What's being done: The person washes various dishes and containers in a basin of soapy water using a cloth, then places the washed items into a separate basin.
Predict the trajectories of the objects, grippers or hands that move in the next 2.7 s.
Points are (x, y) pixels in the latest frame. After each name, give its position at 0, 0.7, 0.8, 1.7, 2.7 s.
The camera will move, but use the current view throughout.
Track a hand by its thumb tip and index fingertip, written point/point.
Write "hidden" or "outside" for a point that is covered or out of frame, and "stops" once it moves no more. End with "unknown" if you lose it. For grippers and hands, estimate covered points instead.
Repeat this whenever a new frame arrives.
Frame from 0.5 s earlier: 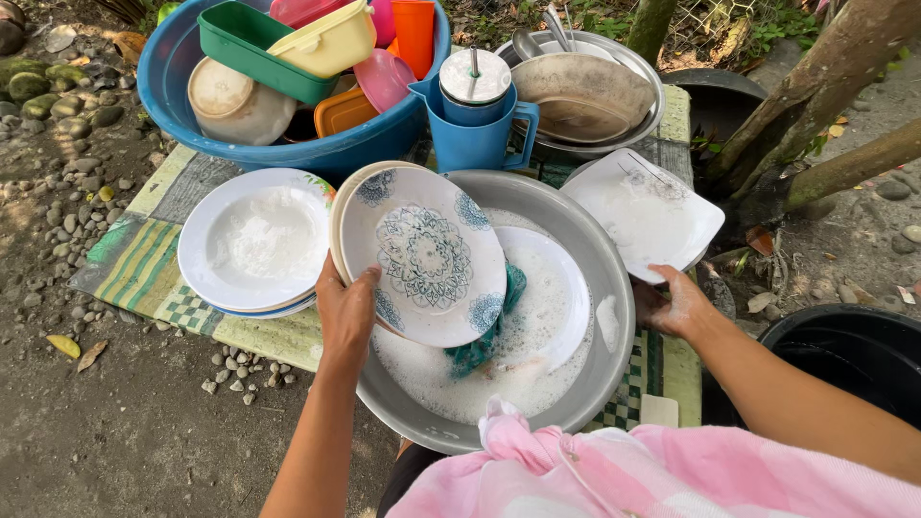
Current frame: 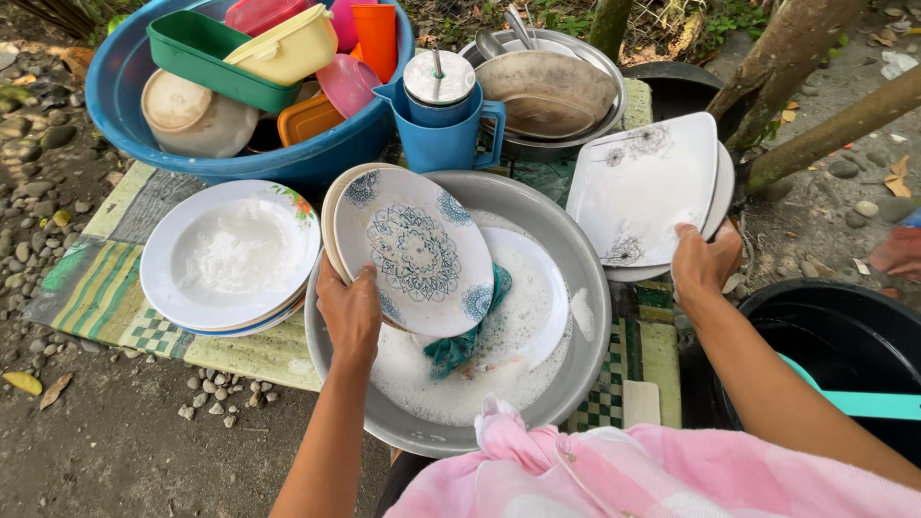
stack of round plates with blue floral top plate: (409, 250) (433, 273) (394, 298) (526, 281) (534, 300)
white square floral plate stacked with round plate: (646, 193) (538, 220) (479, 254) (430, 259) (437, 259)
teal dishcloth: (466, 337) (466, 337) (466, 337) (495, 351) (454, 268)
left hand: (369, 266)/(339, 238) (392, 274)/(391, 271) (378, 271)/(400, 282) (377, 293)/(372, 308) (426, 211)/(414, 225)
right hand: (684, 227)/(692, 221) (608, 251)/(620, 235) (553, 262)/(560, 245) (530, 326)/(531, 324) (634, 427)/(634, 364)

